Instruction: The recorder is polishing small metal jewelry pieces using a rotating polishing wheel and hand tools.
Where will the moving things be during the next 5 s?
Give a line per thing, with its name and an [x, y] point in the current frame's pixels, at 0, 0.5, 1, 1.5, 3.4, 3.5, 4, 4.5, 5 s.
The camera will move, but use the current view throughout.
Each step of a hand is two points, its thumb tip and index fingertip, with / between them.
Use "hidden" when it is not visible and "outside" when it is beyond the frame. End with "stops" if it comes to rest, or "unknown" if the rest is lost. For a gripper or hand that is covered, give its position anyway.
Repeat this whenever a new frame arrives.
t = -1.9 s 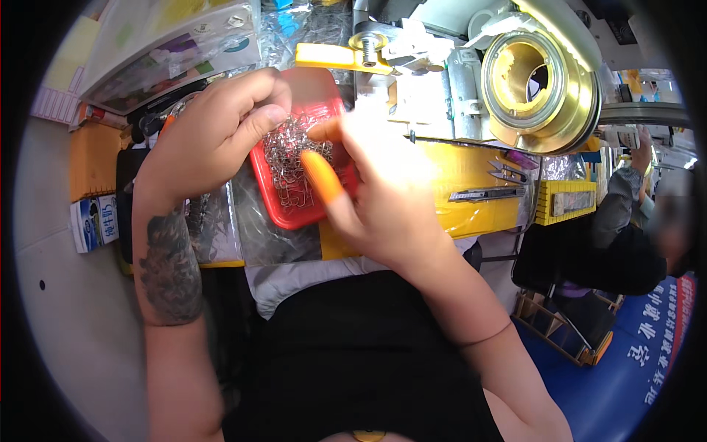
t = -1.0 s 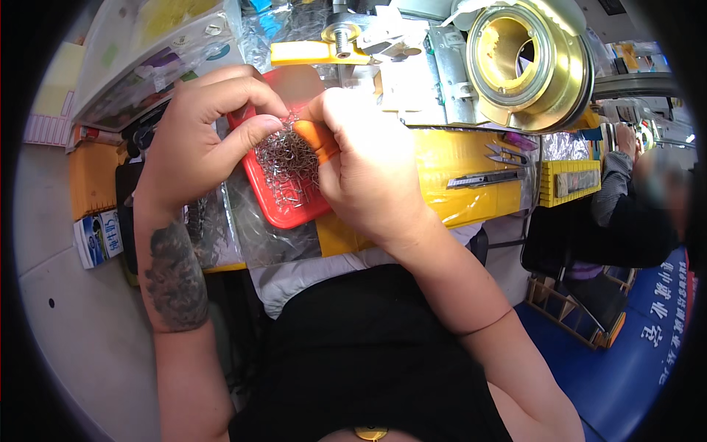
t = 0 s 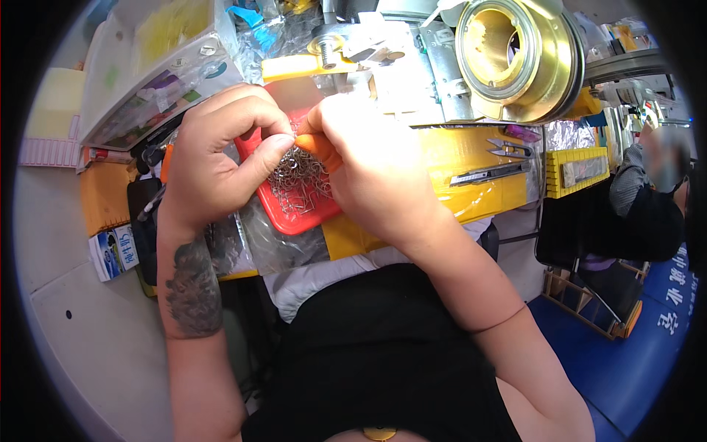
small metal hook: [295, 138] [300, 153] [367, 103] hidden hidden hidden hidden hidden hidden
left hand: [280, 141]/[275, 138] [282, 165]/[272, 154] [364, 98]/[360, 85] [361, 26]/[359, 27] [343, 44]/outside [281, 17]/outside [314, 43]/[331, 34] [258, 66]/[262, 66] [211, 116]/[213, 124]
right hand: [321, 137]/[316, 131] [319, 166]/[321, 162] [369, 111]/[374, 119] [402, 48]/[399, 36] [370, 61]/[383, 35] [363, 65]/[374, 37] [412, 137]/[403, 127] [492, 227]/[504, 217] [634, 139]/[636, 138]

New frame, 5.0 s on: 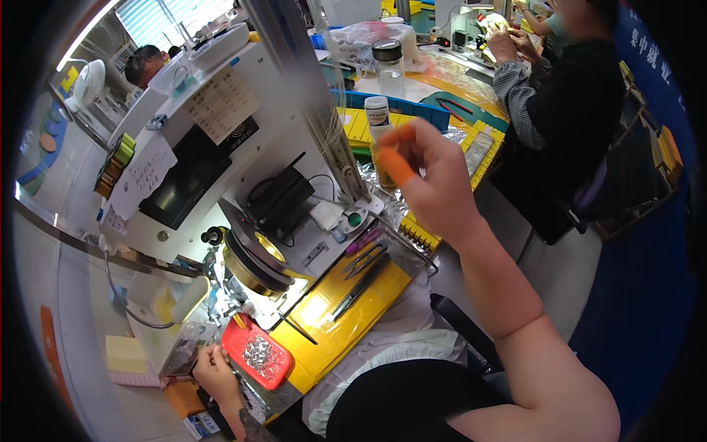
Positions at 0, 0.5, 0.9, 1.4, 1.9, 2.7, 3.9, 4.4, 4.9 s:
left hand: [216, 348]/[220, 351] [210, 366]/[213, 368] [301, 330]/[293, 323] [398, 249]/[401, 245] [410, 209]/[412, 199] [332, 233]/[337, 202] [372, 362]/[367, 354] [329, 356]/[327, 353] [257, 322]/[248, 321]
right hand: [384, 159]/[386, 153] [366, 106]/[371, 106] [386, 179]/[387, 174] [421, 158]/[411, 152] [430, 206]/[423, 193] [505, 225]/[489, 222] [503, 261]/[502, 249] [350, 349]/[340, 332] [298, 215]/[301, 213]

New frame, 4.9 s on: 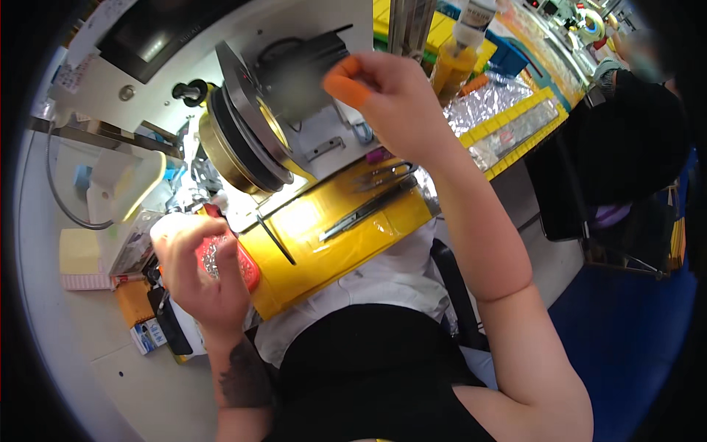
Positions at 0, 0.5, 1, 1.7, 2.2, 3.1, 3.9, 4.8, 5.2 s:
left hand: [231, 230]/[219, 226] [218, 179]/[206, 171] [163, 219]/[168, 228] [171, 222]/[178, 204] [172, 219]/[179, 207] [176, 175]/[176, 143] [204, 241]/[163, 218] [204, 238]/[184, 192] [213, 233]/[185, 186]
right hand: [331, 92]/[334, 92] [281, 130]/[258, 130] [302, 118]/[306, 112] [440, 56]/[445, 56] [434, 56]/[438, 61] [408, 233]/[416, 221] [218, 188]/[214, 190] [209, 184]/[207, 175] [208, 192]/[199, 170]

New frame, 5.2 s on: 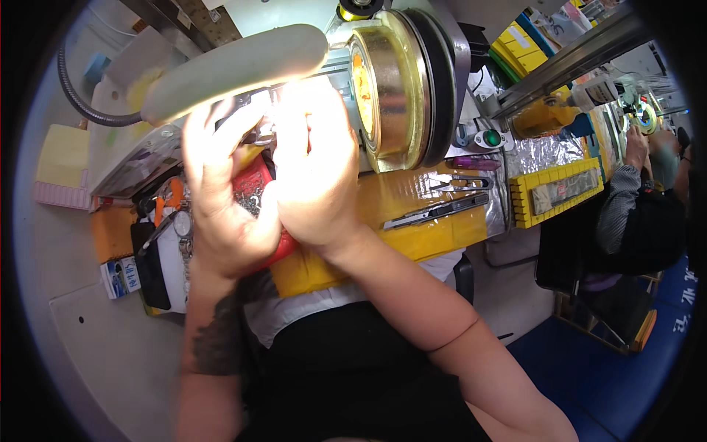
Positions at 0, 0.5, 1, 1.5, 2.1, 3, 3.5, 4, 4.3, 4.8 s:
thin black stick tool: [330, 209] [330, 209] [330, 209] [330, 209] [358, 199] [367, 214] [342, 196] [327, 216] stops
left hand: [262, 181]/[252, 109] [229, 105]/[237, 77] [294, 86]/[303, 75] [259, 137]/[259, 109] [259, 174]/[260, 169] [262, 176]/[265, 177] [261, 175]/[266, 171] [254, 172]/[257, 172] [259, 171]/[259, 171] [205, 169]/[201, 166]
right hand: [279, 128]/[278, 95] [291, 143]/[288, 108] [293, 81]/[287, 82] [338, 248]/[326, 230] [344, 198]/[340, 189] [354, 212]/[348, 205] [333, 213]/[321, 200] [379, 238]/[366, 225] [502, 173]/[502, 134] [473, 186]/[468, 174]

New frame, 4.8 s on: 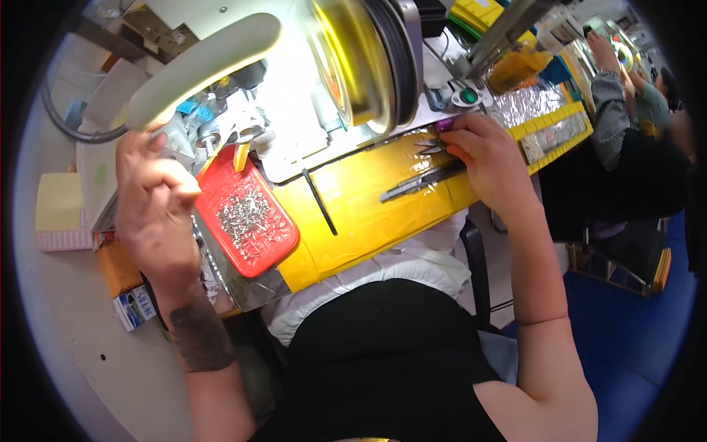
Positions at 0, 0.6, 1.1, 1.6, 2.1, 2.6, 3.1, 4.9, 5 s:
dark thread snips: [439, 146] [480, 128] [486, 129] [482, 124] [480, 121] [482, 124] [483, 125] [269, 177] [278, 159]
left hand: [187, 173]/[184, 173] [197, 149]/[192, 154] [200, 182]/[193, 145] [212, 143]/[207, 117] [213, 145]/[212, 141] [214, 145]/[217, 142] [214, 144]/[216, 143] [143, 168]/[158, 121] [148, 162]/[161, 137]
right hand: [457, 145]/[450, 135] [495, 127]/[487, 122] [490, 132]/[487, 132] [485, 128]/[485, 129] [483, 125]/[483, 128] [483, 130]/[485, 132] [483, 129]/[486, 128] [287, 148]/[240, 186] [281, 140]/[247, 184]

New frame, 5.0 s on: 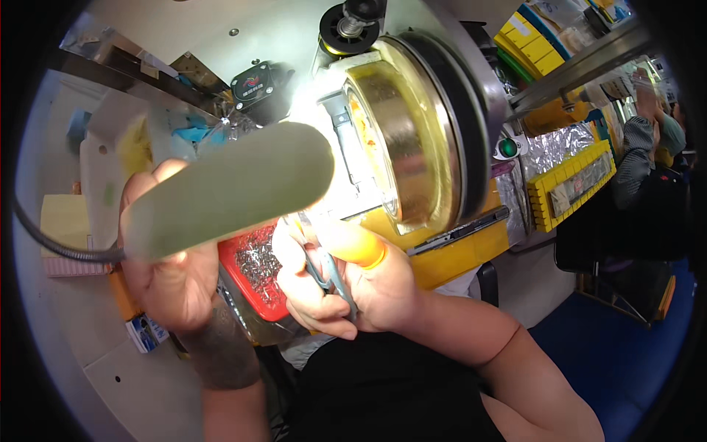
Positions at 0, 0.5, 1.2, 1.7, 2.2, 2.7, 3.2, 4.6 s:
dark thread snips: [324, 269] [326, 290] [329, 320] [463, 199] [475, 205] stops
thin thread: [222, 264] [212, 262] [197, 259] hidden hidden hidden hidden hidden
left hand: [166, 242]/[176, 209] [182, 269]/[185, 225] [95, 276]/[119, 263] [87, 122]/[90, 121] [122, 188]/[110, 171] [237, 209]/[218, 172] [301, 152]/outside [280, 250]/[265, 239]
right hand: [317, 213]/[282, 265] [312, 202]/[295, 261] [335, 273]/[326, 318] [474, 203]/[478, 178] [297, 238]/[291, 217] [284, 177]/[279, 173] [293, 180]/[288, 179] [420, 277]/[414, 238]

